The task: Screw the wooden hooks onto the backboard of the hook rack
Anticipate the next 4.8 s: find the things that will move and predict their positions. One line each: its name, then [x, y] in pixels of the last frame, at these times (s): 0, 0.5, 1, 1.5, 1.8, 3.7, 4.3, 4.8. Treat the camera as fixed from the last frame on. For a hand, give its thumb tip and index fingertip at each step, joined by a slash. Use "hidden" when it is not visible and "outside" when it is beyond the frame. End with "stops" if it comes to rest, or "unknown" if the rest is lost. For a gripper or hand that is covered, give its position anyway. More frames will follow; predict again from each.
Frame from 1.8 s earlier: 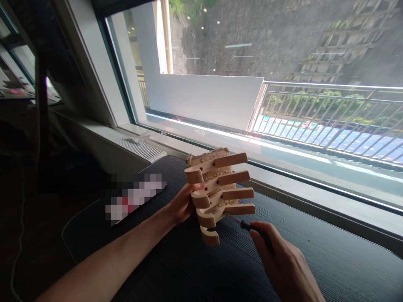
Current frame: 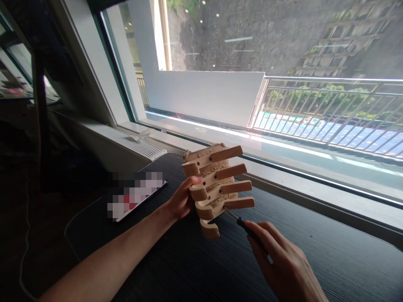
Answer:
wooden hook rack: [213, 185] [215, 186] [215, 186] [214, 185] [218, 187] [220, 191] stops
black-handled screwdriver: [248, 230] [250, 228] [249, 229] [273, 230] [229, 273] [262, 247] [233, 280] [228, 270]
left hand: [204, 178]/[212, 177] [205, 180]/[215, 178] [204, 180]/[215, 178] [197, 176]/[213, 177] [200, 179]/[216, 179] [203, 182]/[213, 188] stops
right hand: [253, 240]/[245, 225] [256, 238]/[251, 227] [253, 239]/[250, 229] [280, 233]/[269, 229] [230, 254]/[225, 247] [261, 260]/[255, 246] [229, 265]/[224, 254] [225, 258]/[220, 260]

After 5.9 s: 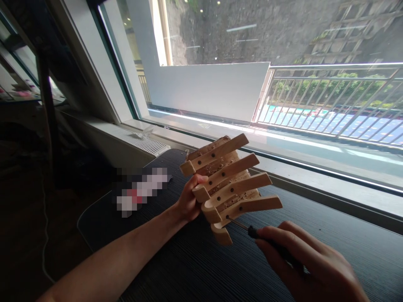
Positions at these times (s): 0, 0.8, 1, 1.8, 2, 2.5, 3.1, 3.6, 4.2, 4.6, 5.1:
black-handled screwdriver: [263, 239] [246, 238] stops
left hand: [206, 177]/[214, 184] [213, 177]/[218, 168] [213, 178]/[217, 167] [209, 177]/[214, 173] [210, 177]/[214, 172] [211, 177]/[215, 172] [209, 176]/[216, 173] [210, 177]/[218, 172] [211, 179]/[219, 173] [210, 177]/[218, 171] [210, 178]/[217, 175]
right hand: [263, 248]/[259, 237] [251, 243]/[244, 237] [251, 245]/[244, 237] [254, 243]/[249, 240] [254, 244]/[247, 235] [250, 245]/[243, 236] [251, 246]/[244, 239] [253, 243]/[246, 236] [252, 245]/[246, 241] [255, 245]/[248, 237] [252, 246]/[244, 240]

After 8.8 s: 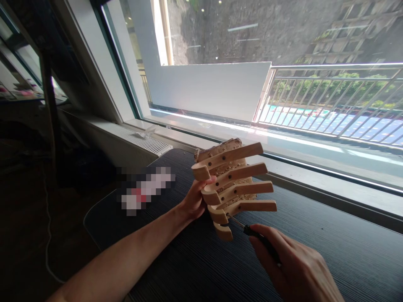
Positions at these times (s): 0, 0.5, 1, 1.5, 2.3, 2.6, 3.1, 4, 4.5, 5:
wooden hook rack: [229, 184] [228, 184] [230, 185] [231, 186] [229, 184] [220, 185] [213, 181] stops
black-handled screwdriver: [254, 236] [253, 236] [259, 233] [257, 235] [256, 224] [240, 194] [225, 190] [224, 188] [225, 188] [222, 186]
left hand: [216, 177]/[223, 173] [215, 177]/[224, 174] [216, 178]/[226, 174] [217, 179]/[224, 175] [214, 174]/[223, 176] [205, 167]/[208, 183] [214, 203]/[209, 196] [221, 211]/[213, 218] [221, 211]/[212, 217] [222, 210]/[210, 218]
right hand: [258, 243]/[251, 233] [255, 246]/[250, 235] [263, 239]/[257, 229] [261, 243]/[254, 235] [255, 226]/[255, 225] [235, 191]/[241, 199] [224, 187]/[230, 194] [223, 187]/[232, 193] [225, 181]/[233, 190] [220, 186]/[229, 191]

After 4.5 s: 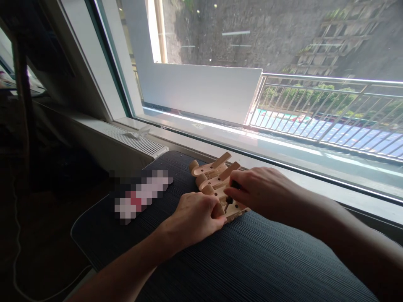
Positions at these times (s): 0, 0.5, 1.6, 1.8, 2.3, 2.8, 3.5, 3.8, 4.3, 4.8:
wooden hook rack: [219, 187] [218, 186] [218, 186] [218, 187] [222, 188] [226, 189] stops
black-handled screwdriver: [231, 194] [228, 191] [232, 195] [232, 191] [241, 183] [246, 194] [240, 199] [240, 193] [244, 195] [241, 197]
left hand: [225, 216]/[216, 222] [226, 216]/[214, 224] [225, 216]/[218, 222] [225, 216]/[217, 223] [220, 215]/[214, 220] [226, 217]/[225, 206] [230, 218]/[228, 213] [231, 219]/[225, 216] stops
right hand: [231, 187]/[238, 195] [227, 192]/[235, 197] [231, 189]/[239, 200] [231, 190]/[236, 195] [238, 175]/[249, 186] [245, 188]/[250, 198] [240, 202]/[243, 213] [235, 185]/[243, 194] [242, 185]/[251, 198] [241, 191]/[249, 199]

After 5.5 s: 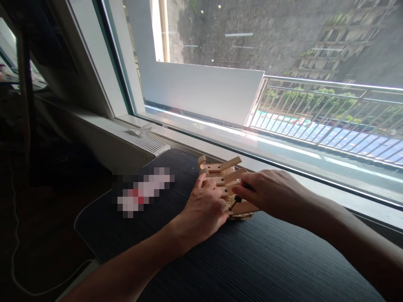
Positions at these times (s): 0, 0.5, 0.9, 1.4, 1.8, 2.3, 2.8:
right hand: [237, 188]/[249, 195] [239, 186]/[251, 194] [236, 187]/[243, 193] [236, 184]/[243, 192] [245, 188]/[243, 191] [242, 188]/[242, 188] [241, 186]/[241, 185]

